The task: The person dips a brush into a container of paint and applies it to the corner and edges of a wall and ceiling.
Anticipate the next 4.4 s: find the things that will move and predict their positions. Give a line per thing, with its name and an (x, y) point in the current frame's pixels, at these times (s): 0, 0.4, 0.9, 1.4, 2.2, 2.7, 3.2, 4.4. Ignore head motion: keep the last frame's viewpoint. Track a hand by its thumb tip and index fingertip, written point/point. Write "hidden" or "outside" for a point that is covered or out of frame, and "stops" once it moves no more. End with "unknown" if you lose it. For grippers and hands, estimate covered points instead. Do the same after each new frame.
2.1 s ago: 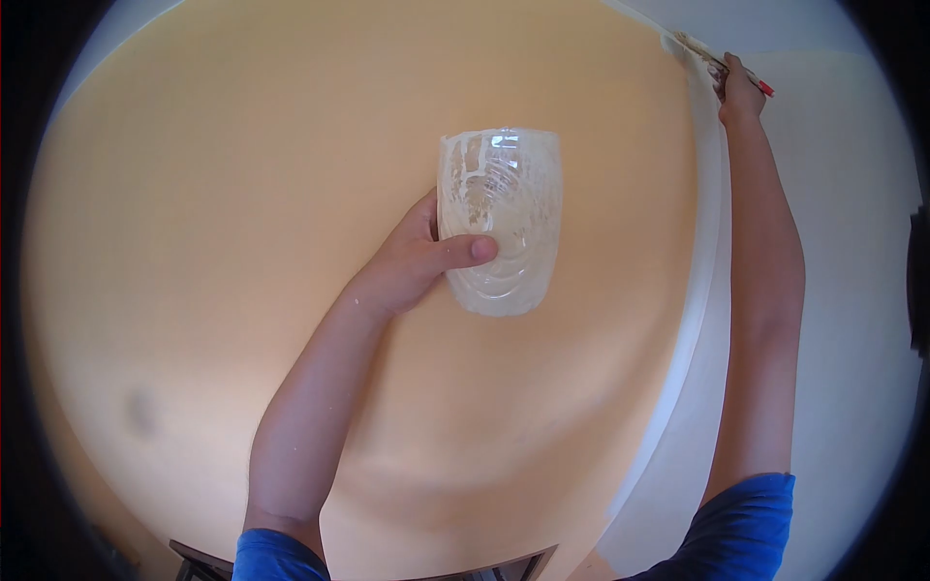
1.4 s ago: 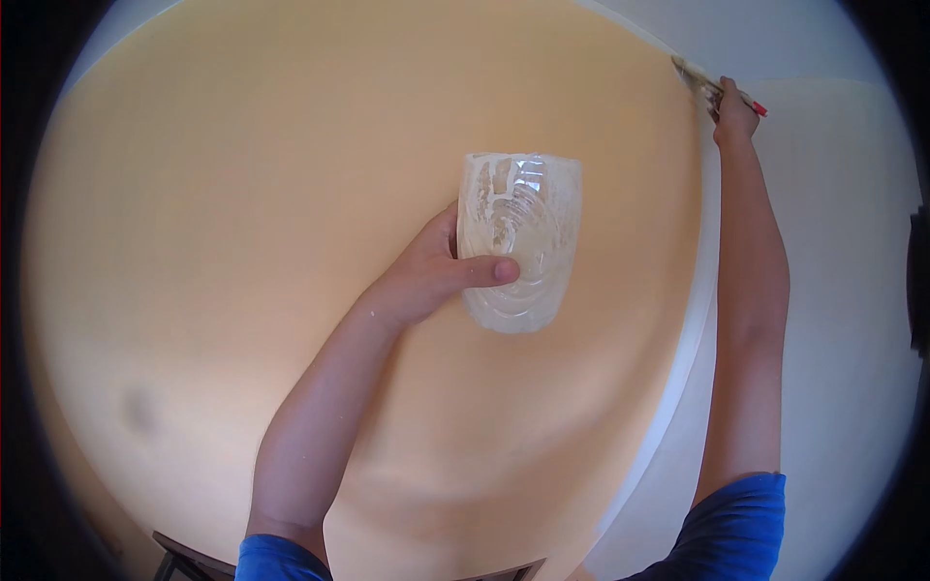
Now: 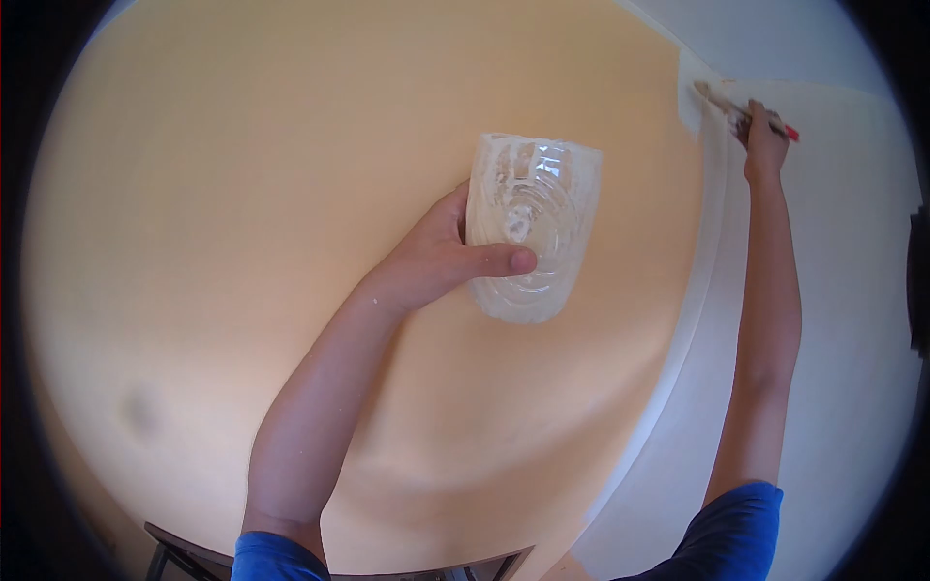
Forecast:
clear plastic paint container: (532, 227) (539, 222) (516, 239) (569, 286) (532, 224) (534, 224) (515, 239) (519, 237)
paintbrush with red-tipped handle: (745, 112) (730, 60) (737, 113) (764, 134) (728, 206) (738, 154) (743, 167) (734, 176)
left hand: (542, 262)/(525, 186) (547, 262)/(533, 178) (519, 283)/(509, 191) (583, 365)/(557, 219) (537, 259)/(520, 185) (540, 257)/(526, 185) (513, 275)/(509, 202) (514, 269)/(510, 200)
right hand: (750, 102)/(749, 112) (737, 53)/(735, 60) (741, 105)/(741, 111) (765, 112)/(766, 123) (736, 192)/(738, 203) (745, 143)/(745, 155) (748, 148)/(749, 159) (739, 164)/(739, 175)

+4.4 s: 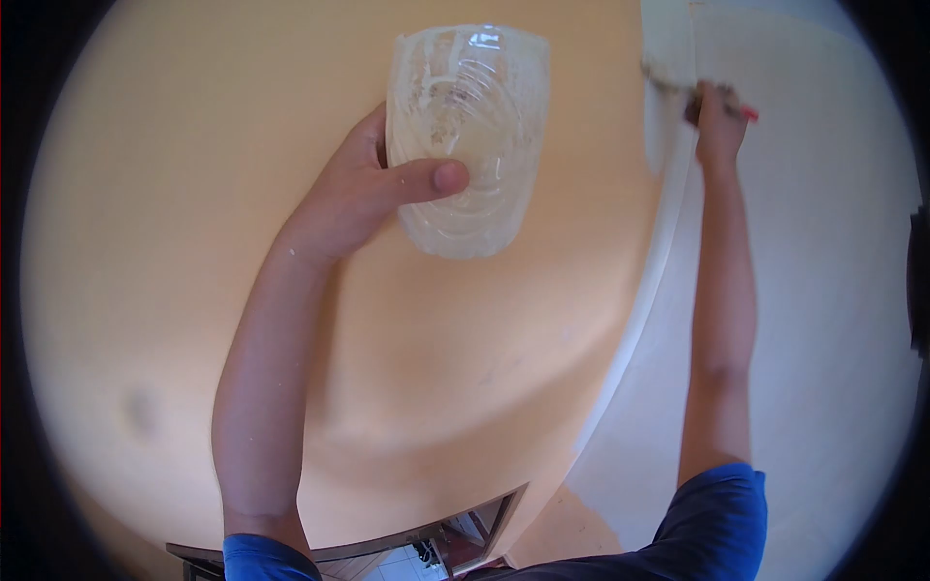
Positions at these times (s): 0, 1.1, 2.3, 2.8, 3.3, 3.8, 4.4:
clear plastic paint container: (466, 139) (472, 157) (459, 133) (452, 188) (444, 187) (461, 180) (459, 154)
paintbrush with red-tipped handle: (699, 94) (687, 264) (689, 195) (650, 324) (699, 199) (657, 326) (652, 325)
left hand: (463, 170)/(453, 105) (457, 165)/(468, 114) (443, 151)/(454, 106) (406, 151)/(435, 132) (390, 167)/(423, 146) (442, 175)/(455, 139) (446, 176)/(451, 125)
right hand: (705, 83)/(705, 93) (700, 252)/(702, 260) (696, 179)/(693, 188) (661, 317)/(662, 327) (706, 191)/(704, 197) (665, 316)/(668, 326) (666, 318)/(664, 326)

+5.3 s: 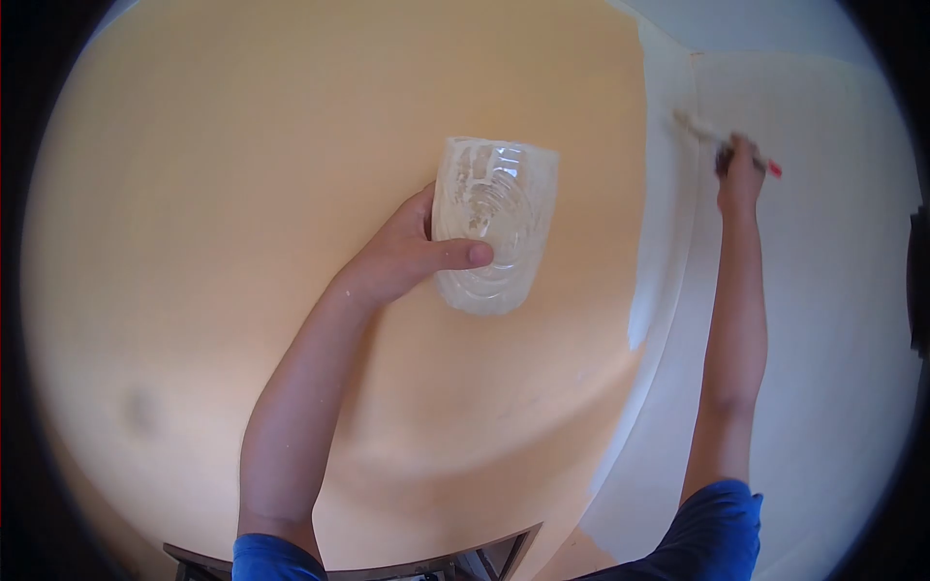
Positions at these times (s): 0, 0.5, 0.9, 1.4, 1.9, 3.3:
clear plastic paint container: (494, 224) (518, 253) (547, 225) (543, 221) (531, 218) (443, 201)
paintbrush with red-tipped handle: (725, 144) (715, 101) (729, 32) (736, 54) (733, 38) (678, 419)
left hand: (494, 254)/(488, 187) (524, 306)/(506, 201) (562, 292)/(528, 163) (555, 280)/(524, 164) (541, 276)/(516, 166) (374, 162)/(422, 141)
right hand: (735, 135)/(732, 144) (720, 91)/(718, 101) (733, 24)/(731, 34) (742, 46)/(739, 55) (735, 29)/(734, 38) (687, 413)/(688, 420)

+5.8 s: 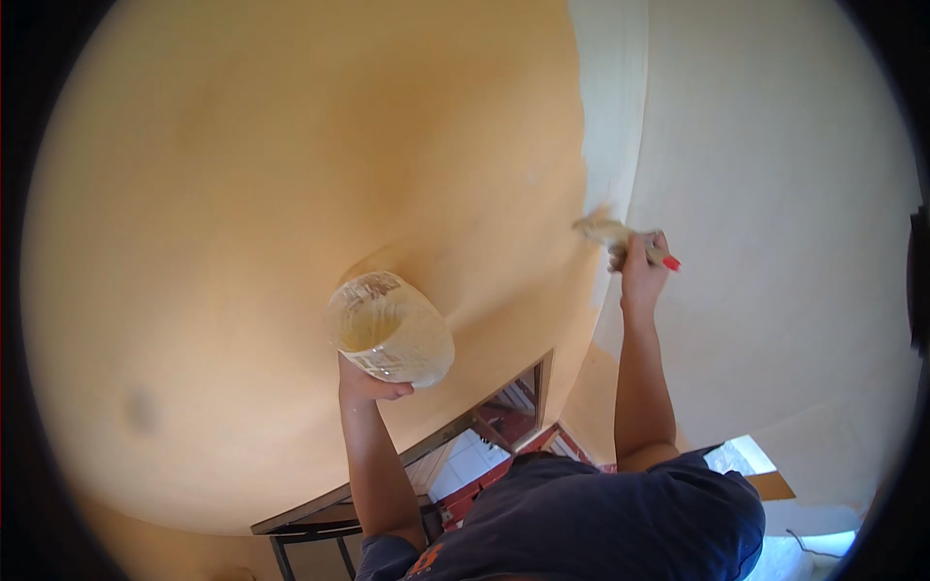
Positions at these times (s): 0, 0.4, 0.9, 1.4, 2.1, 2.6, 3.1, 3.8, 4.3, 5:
clear plastic paint container: (391, 330) (391, 330) (393, 338) (389, 337) (390, 337) (394, 344) stops
paintbrush with red-tipped handle: (626, 241) (653, 110) (631, 197) (634, 91) (621, 213) (637, 210) (629, 266) (621, 293) (634, 240) (634, 237)
right hand: (633, 228)/(637, 237) (665, 97)/(665, 106) (637, 189)/(639, 200) (643, 80)/(645, 93) (625, 209)/(628, 215) (642, 200)/(642, 206) (634, 261)/(635, 266) (626, 288)/(629, 289) (643, 244)/(644, 245) (647, 236)/(646, 238)

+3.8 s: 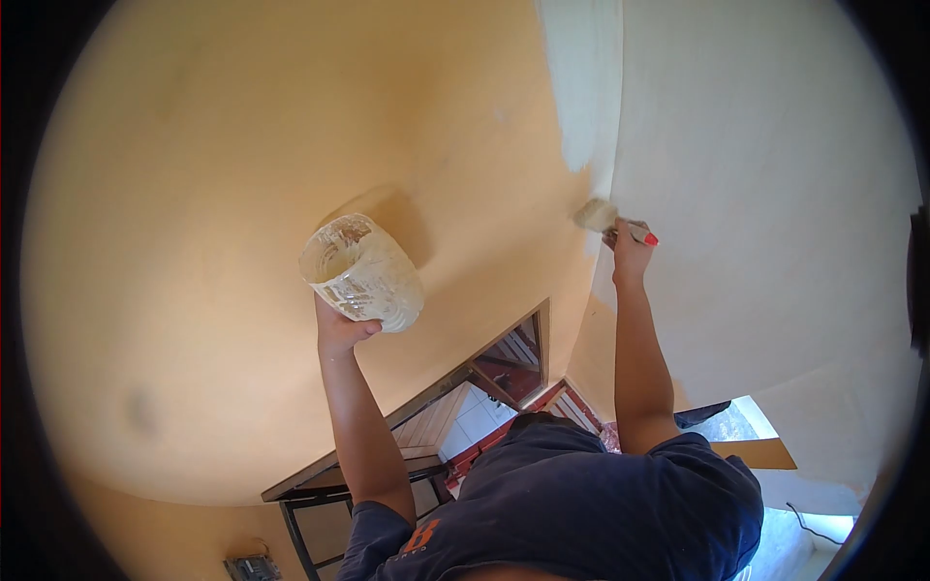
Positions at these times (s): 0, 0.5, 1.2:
paintbrush with red-tipped handle: (615, 225) (624, 166) (623, 162)
right hand: (620, 220)/(623, 222) (633, 170)/(635, 171) (636, 160)/(636, 163)

